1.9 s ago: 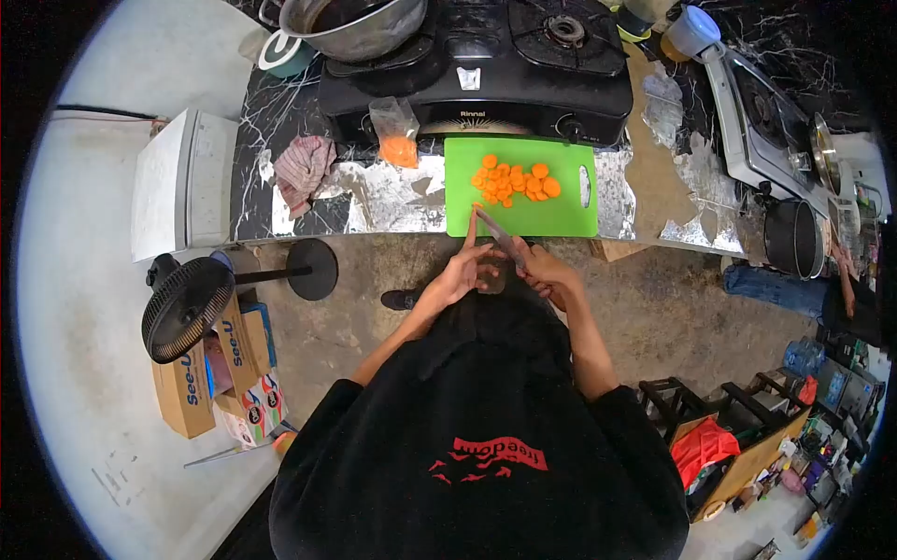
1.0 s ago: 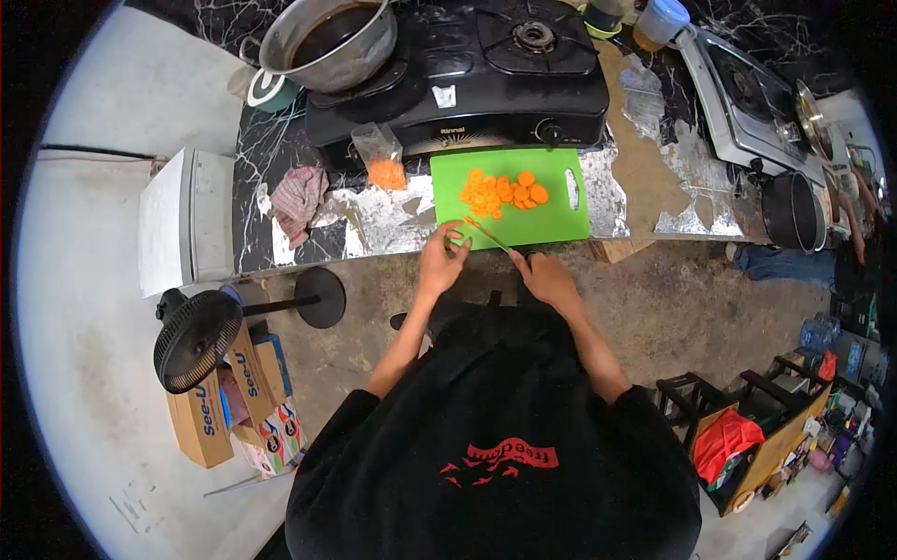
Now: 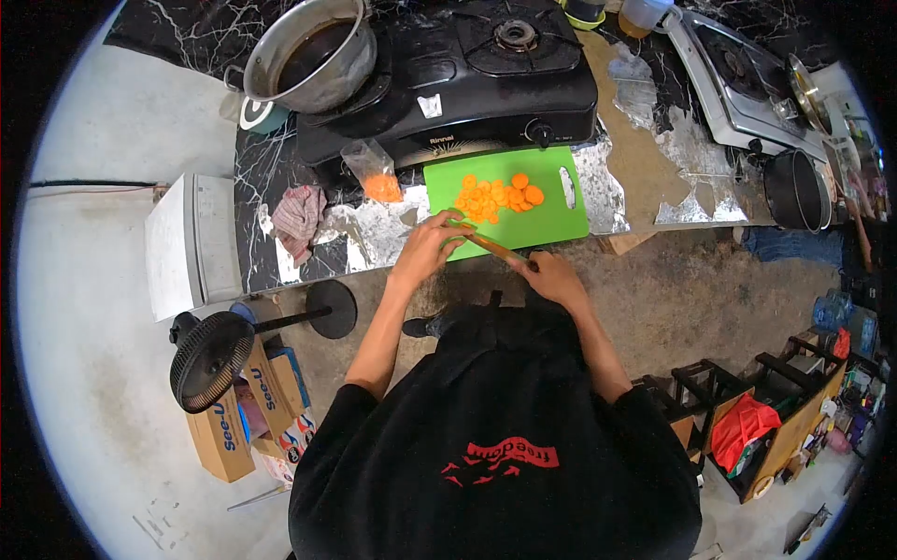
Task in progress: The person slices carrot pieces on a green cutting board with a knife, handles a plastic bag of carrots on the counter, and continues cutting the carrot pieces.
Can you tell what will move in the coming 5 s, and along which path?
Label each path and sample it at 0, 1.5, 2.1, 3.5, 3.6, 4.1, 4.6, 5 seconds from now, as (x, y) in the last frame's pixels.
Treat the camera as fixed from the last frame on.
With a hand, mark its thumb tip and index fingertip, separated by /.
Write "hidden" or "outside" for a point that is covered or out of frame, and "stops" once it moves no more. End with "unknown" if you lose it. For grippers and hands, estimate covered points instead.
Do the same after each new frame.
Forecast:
small carrot end piece: (467, 228) (465, 228) (463, 226) (449, 211) (427, 197) (346, 140) hidden hidden
left hand: (459, 244)/(472, 231) (449, 236)/(455, 219) (453, 230)/(460, 214) (448, 217)/(444, 214) (427, 202)/(423, 200) (345, 144)/(341, 143) stops
right hand: (510, 263)/(534, 273) (523, 262)/(545, 269) (525, 260)/(546, 271) (521, 258)/(541, 268) (521, 259)/(541, 269) (522, 257)/(541, 267) (528, 261)/(545, 271) (533, 261)/(551, 273)

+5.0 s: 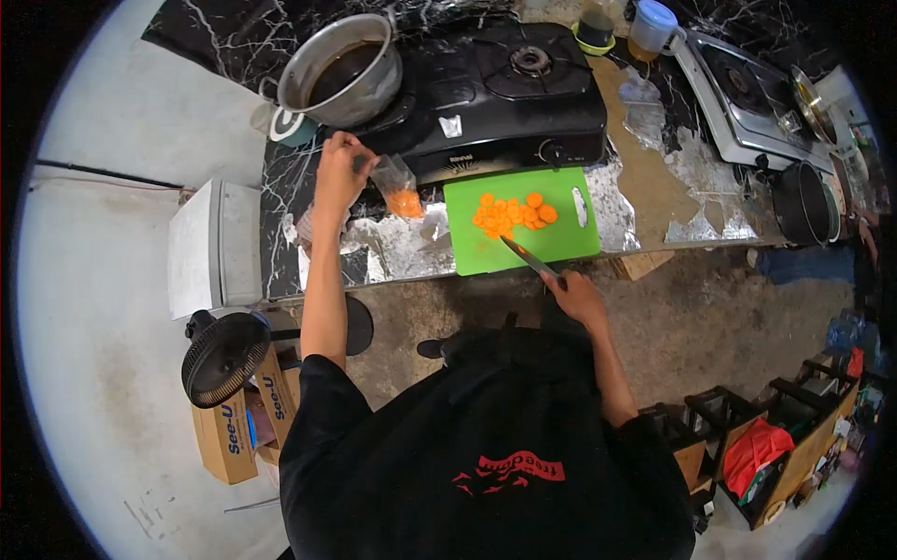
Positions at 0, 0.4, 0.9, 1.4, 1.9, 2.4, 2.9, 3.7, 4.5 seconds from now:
kitchen knife: (530, 259) (538, 253) (531, 258) (528, 265) (526, 267) (541, 263) (544, 260) (554, 225) (534, 255)
small carrot chunk: hidden hidden hidden hidden hidden hidden hidden (483, 230) (469, 245)
left hand: (374, 162)/(371, 156) (475, 246)/(472, 240) (463, 236)/(461, 235) (367, 157)/(360, 153) (364, 156)/(364, 153) (489, 237)/(484, 213) (498, 237)/(492, 217) (487, 231)/(484, 224) (469, 249)/(463, 243)
right hand: (545, 276)/(563, 289) (551, 270)/(566, 287) (545, 273)/(560, 289) (542, 279)/(558, 293) (542, 281)/(557, 294) (551, 272)/(556, 297) (555, 273)/(559, 301) (568, 231)/(575, 254) (551, 256)/(568, 273)

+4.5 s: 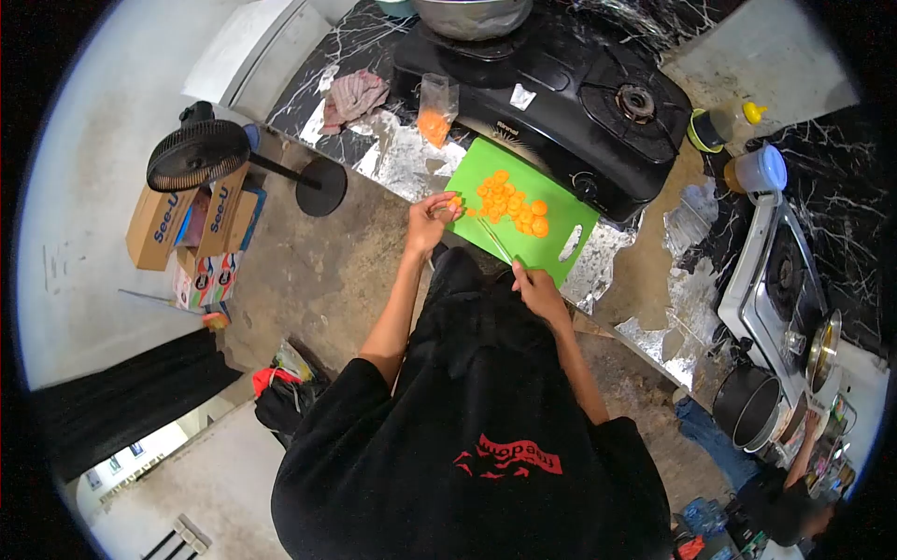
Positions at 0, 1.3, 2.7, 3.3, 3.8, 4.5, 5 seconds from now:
kitchen knife: (503, 251) (489, 244) (488, 243) (483, 243) (482, 241) stops
right hand: (516, 264)/(519, 286) (497, 255)/(503, 273) (495, 254)/(500, 272) (490, 251)/(491, 283) stops

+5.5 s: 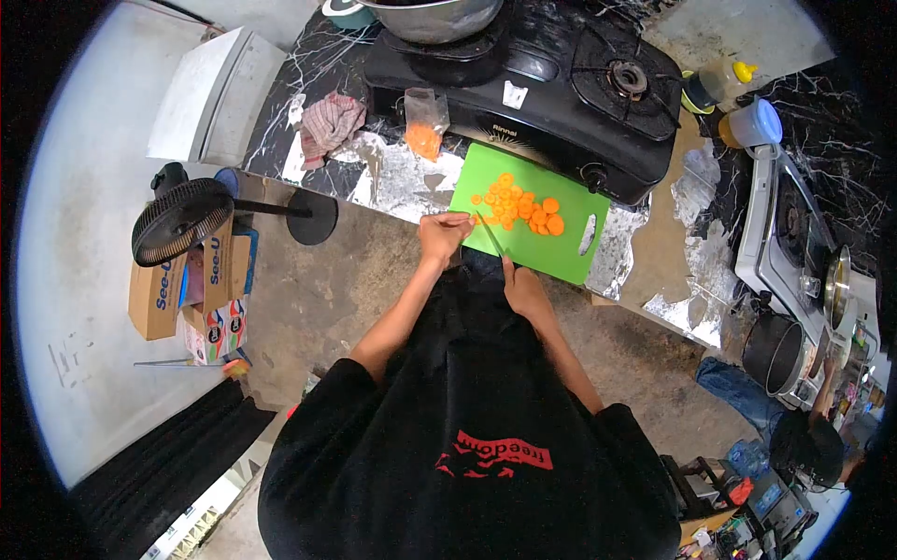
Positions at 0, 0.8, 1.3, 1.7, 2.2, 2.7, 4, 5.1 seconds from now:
right hand: (506, 257)/(514, 285) (506, 257)/(511, 282) (501, 260)/(507, 288) (498, 262)/(507, 283) (499, 257)/(514, 275) (505, 254)/(513, 265) (504, 255)/(512, 266) (505, 258)/(515, 280)

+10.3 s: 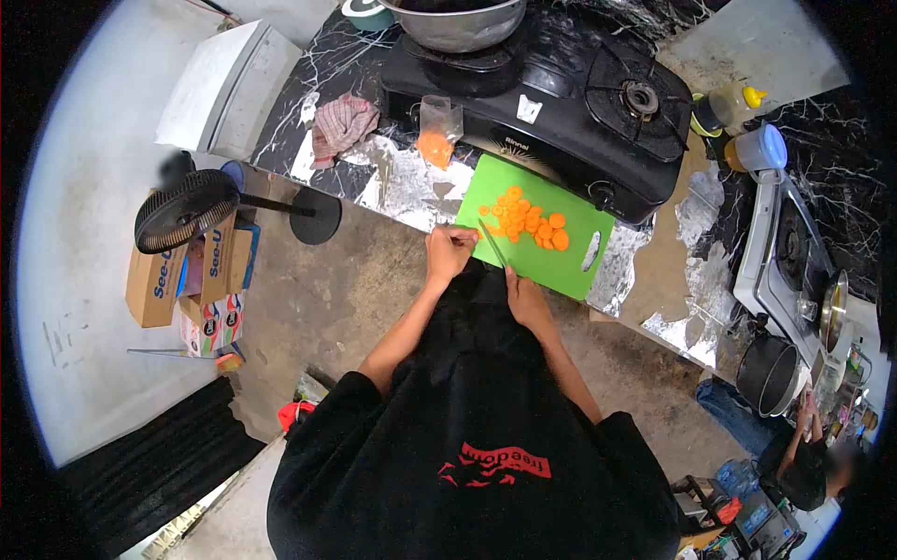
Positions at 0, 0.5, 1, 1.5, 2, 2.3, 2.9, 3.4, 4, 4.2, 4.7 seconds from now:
kitchen knife: (499, 253) (496, 254) (492, 254) (493, 256) (495, 258) (499, 254) (514, 255) stops
right hand: (507, 270)/(513, 276) (505, 269)/(511, 278) (501, 270)/(508, 295) (502, 269)/(510, 289) (505, 273)/(517, 281) (513, 262)/(517, 292) (526, 265)/(536, 286) (523, 258)/(537, 277) (529, 259)/(545, 283) (526, 258)/(542, 282) (523, 254)/(536, 278)

